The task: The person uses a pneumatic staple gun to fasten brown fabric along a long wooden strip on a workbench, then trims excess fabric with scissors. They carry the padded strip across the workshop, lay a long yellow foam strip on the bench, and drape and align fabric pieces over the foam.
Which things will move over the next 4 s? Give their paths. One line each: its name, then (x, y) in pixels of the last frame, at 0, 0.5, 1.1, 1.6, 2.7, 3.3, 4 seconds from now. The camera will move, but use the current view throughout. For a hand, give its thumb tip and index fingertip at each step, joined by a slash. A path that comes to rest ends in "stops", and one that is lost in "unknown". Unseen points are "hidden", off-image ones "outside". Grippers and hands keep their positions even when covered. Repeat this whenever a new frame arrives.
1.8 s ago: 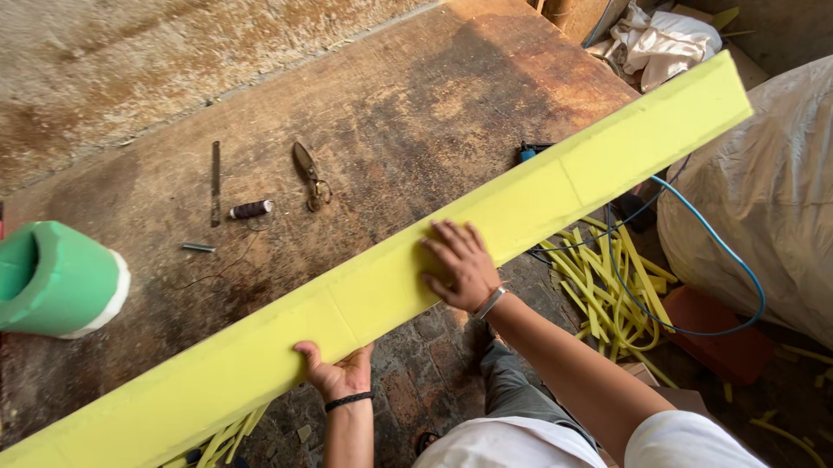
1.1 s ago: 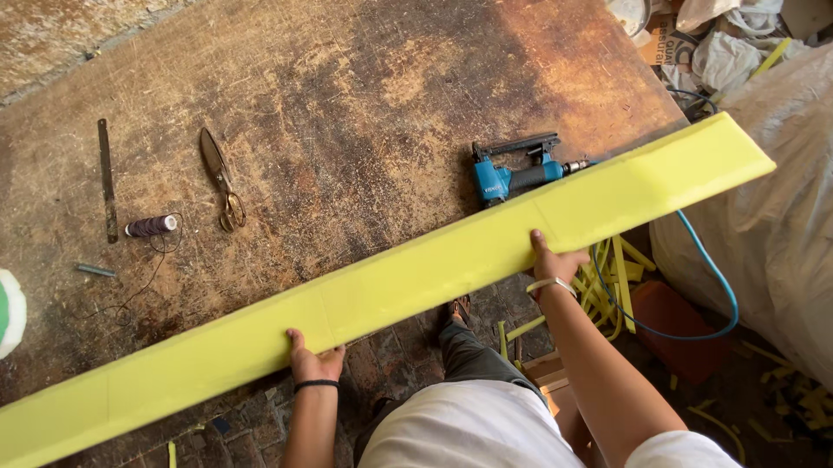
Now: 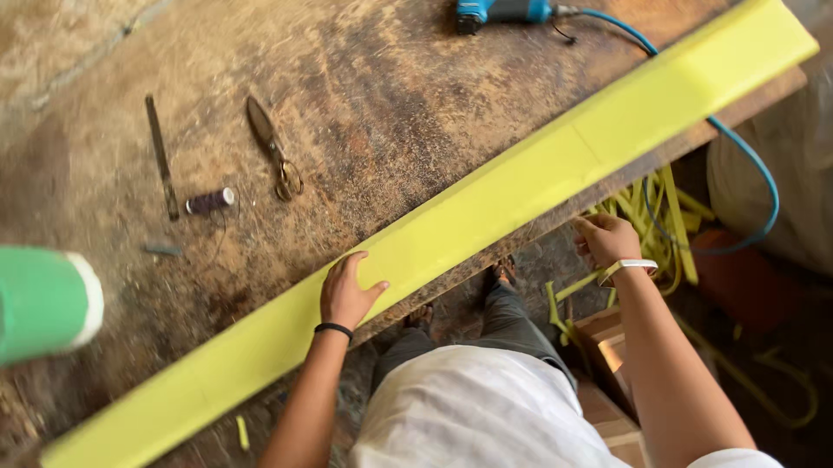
long yellow foam-padded strip: (436, 237) (396, 237) stops
brown fabric strip with navy backing: hidden outside outside outside (425, 333) (372, 159) (352, 182)
left hand: (384, 283)/(363, 259) (470, 352)/(479, 340) outside outside (367, 315)/(323, 280) (161, 256)/(142, 234) (294, 248)/(295, 221)
right hand: (577, 219)/(575, 225) outside outside outside (470, 379)/(409, 333) (473, 1)/outside (375, 215)/(348, 166)

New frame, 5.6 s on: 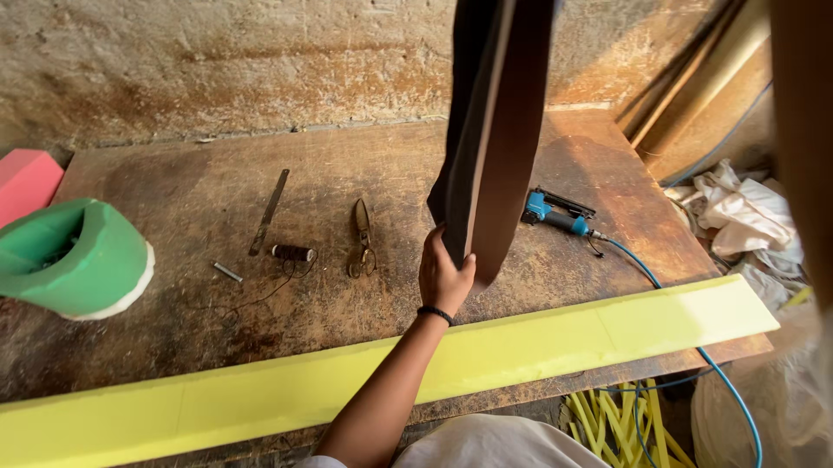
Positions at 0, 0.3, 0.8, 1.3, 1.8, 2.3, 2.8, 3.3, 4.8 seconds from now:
brown fabric strip with navy backing: (495, 124) (542, 100) (486, 234) (481, 338) (424, 351) (382, 362) (425, 352) (519, 342) (473, 345)
left hand: (471, 255)/(443, 223) (419, 269)/(405, 249) (220, 357)/(208, 341) (268, 462)/(274, 435) (289, 398)/(269, 409) (296, 382)/(282, 386) (323, 370)/(320, 373) (418, 371)/(404, 368) (405, 403)/(405, 412)
right hand: outside (757, 81)/(754, 62) (688, 284)/(690, 274) (612, 259)/(614, 241) (527, 327)/(560, 310) (446, 317)/(451, 310) (498, 324)/(503, 305) (580, 313)/(578, 300) (394, 319)/(391, 314)

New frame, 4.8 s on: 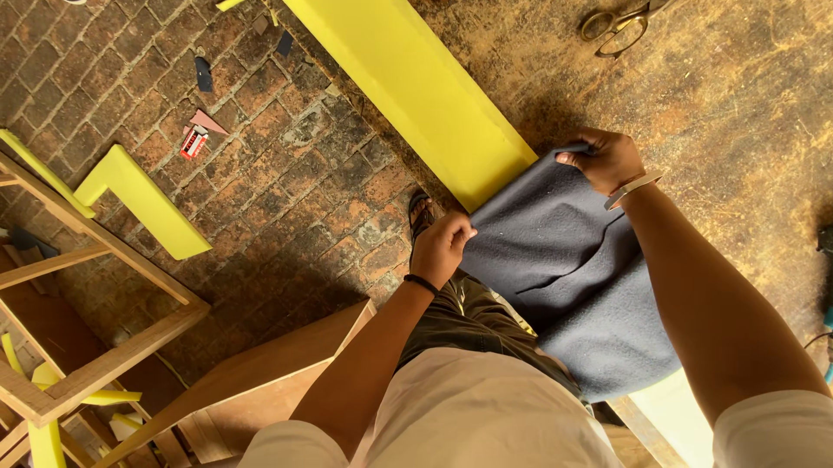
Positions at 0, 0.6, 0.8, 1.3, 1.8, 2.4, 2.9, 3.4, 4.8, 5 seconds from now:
brown fabric strip with navy backing: (579, 273) (575, 272) (583, 285) (585, 283) (573, 284) (565, 276) (582, 285) (599, 297) (600, 289) (577, 289)
left hand: (471, 228)/(463, 233) (473, 224)/(474, 219) (518, 229)/(517, 198) (521, 227)/(511, 193) (466, 206)/(468, 204) (456, 233)/(476, 202) (453, 238)/(478, 208) (502, 233)/(508, 232) (556, 217)/(556, 206) (517, 208)/(521, 186)
right hand: (558, 156)/(561, 147) (558, 150)/(570, 127) (533, 197)/(521, 168) (524, 206)/(514, 180) (506, 220)/(485, 198) (513, 185)/(511, 183) (533, 191)/(528, 180) (561, 273)/(609, 276) (543, 258)/(567, 244) (557, 272)/(567, 264)

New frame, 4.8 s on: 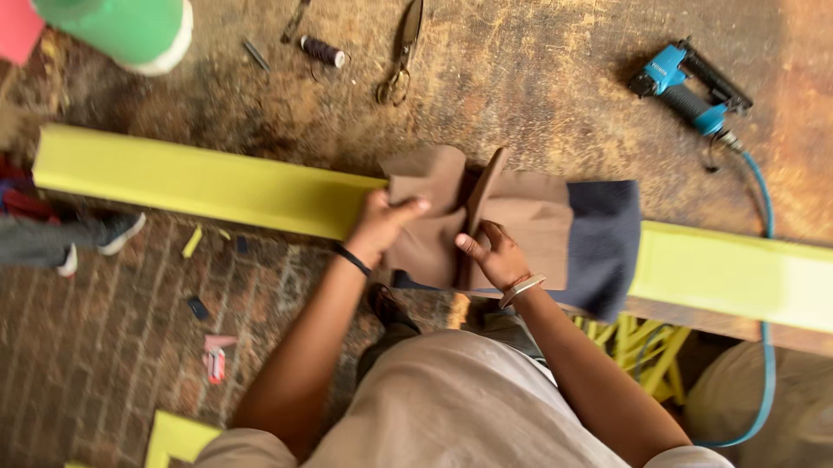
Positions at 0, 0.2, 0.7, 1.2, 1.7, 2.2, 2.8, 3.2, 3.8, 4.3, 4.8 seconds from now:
brown fabric strip with navy backing: (508, 227) (501, 240) (473, 229) (380, 213) (286, 204) (273, 200) (296, 204) (312, 207) (300, 216) (359, 234) (405, 228)
left hand: (426, 204)/(426, 199) (409, 219)/(405, 205) (101, 95)/(112, 96) (88, 109)/(68, 104) outside outside (44, 133)/(37, 152) (25, 125)/(31, 139) (47, 159)/(38, 161) (166, 173)/(161, 159) (267, 211)/(269, 190)
right hand: (456, 238)/(476, 218) (485, 241)/(492, 232) (515, 248)/(549, 239) (361, 219)/(371, 200) (337, 223)/(353, 213) (349, 246)/(354, 254) (330, 261)/(333, 266) (325, 257)/(324, 261) (314, 271)/(317, 271) (330, 275)/(333, 291) (373, 206)/(424, 186)

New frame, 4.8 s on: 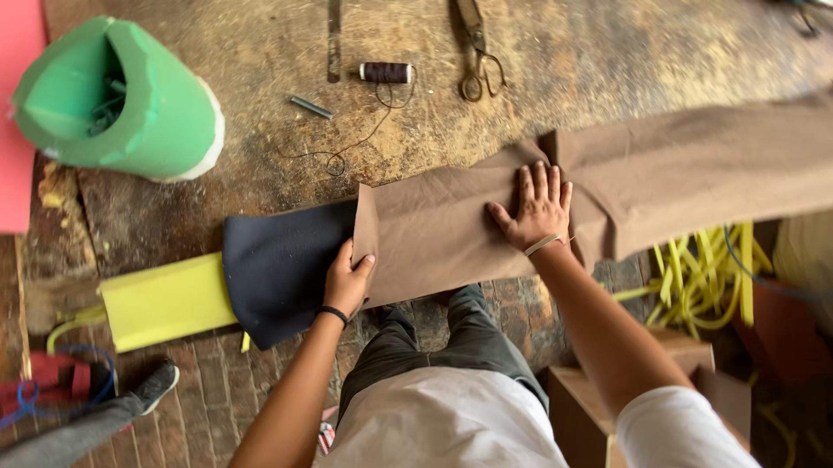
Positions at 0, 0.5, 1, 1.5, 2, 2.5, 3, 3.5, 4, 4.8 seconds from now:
brown fabric strip with navy backing: (534, 208) (494, 202) (483, 191) (413, 218) (396, 221) (393, 227) (417, 219) (415, 215) (415, 219) (423, 220)
left hand: (373, 253)/(361, 231) (412, 249)/(401, 234) (366, 309)/(340, 284) (352, 303)/(343, 287) (345, 304)/(341, 301) (341, 306)/(331, 292) (361, 249)/(313, 246) (352, 248)/(311, 243) (337, 291)/(313, 268) (349, 296)/(324, 268)
right hand: (488, 200)/(528, 159) (385, 226)/(385, 213) (543, 167)/(559, 124) (313, 191)/(283, 171) (293, 172)/(278, 152) (305, 169)/(285, 151) (337, 238)/(304, 238) (327, 238)/(307, 236) (338, 251)/(305, 261) (336, 265)/(316, 263)

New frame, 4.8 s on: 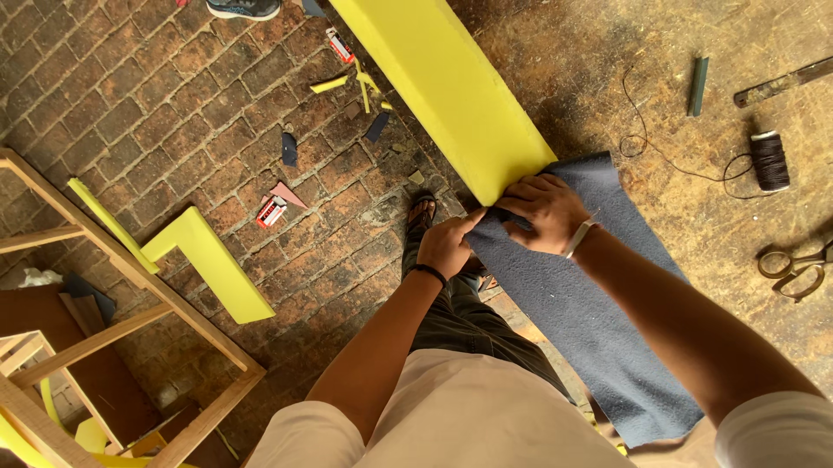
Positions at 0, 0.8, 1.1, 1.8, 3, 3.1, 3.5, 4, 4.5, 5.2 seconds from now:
brown fabric strip with navy backing: (599, 302) (600, 312) (627, 321) (653, 391) (529, 232) (534, 235) (531, 224) (518, 216) (543, 273) (599, 340)
left hand: (464, 237)/(486, 204) (456, 247)/(483, 217) (460, 256)/(486, 226) (567, 311)/(573, 299) outside outside outside (350, 5)/(342, 15) (346, 15)/outside (558, 347)/(610, 320)
right hand: (505, 225)/(499, 202) (553, 180)/(554, 167) (546, 190)/(554, 175) (645, 377)/(661, 381) (515, 207)/(558, 217) (517, 230)/(541, 244) (501, 258)/(510, 263) (473, 239)/(469, 243) (455, 276)/(467, 287) (519, 443)/(521, 440)

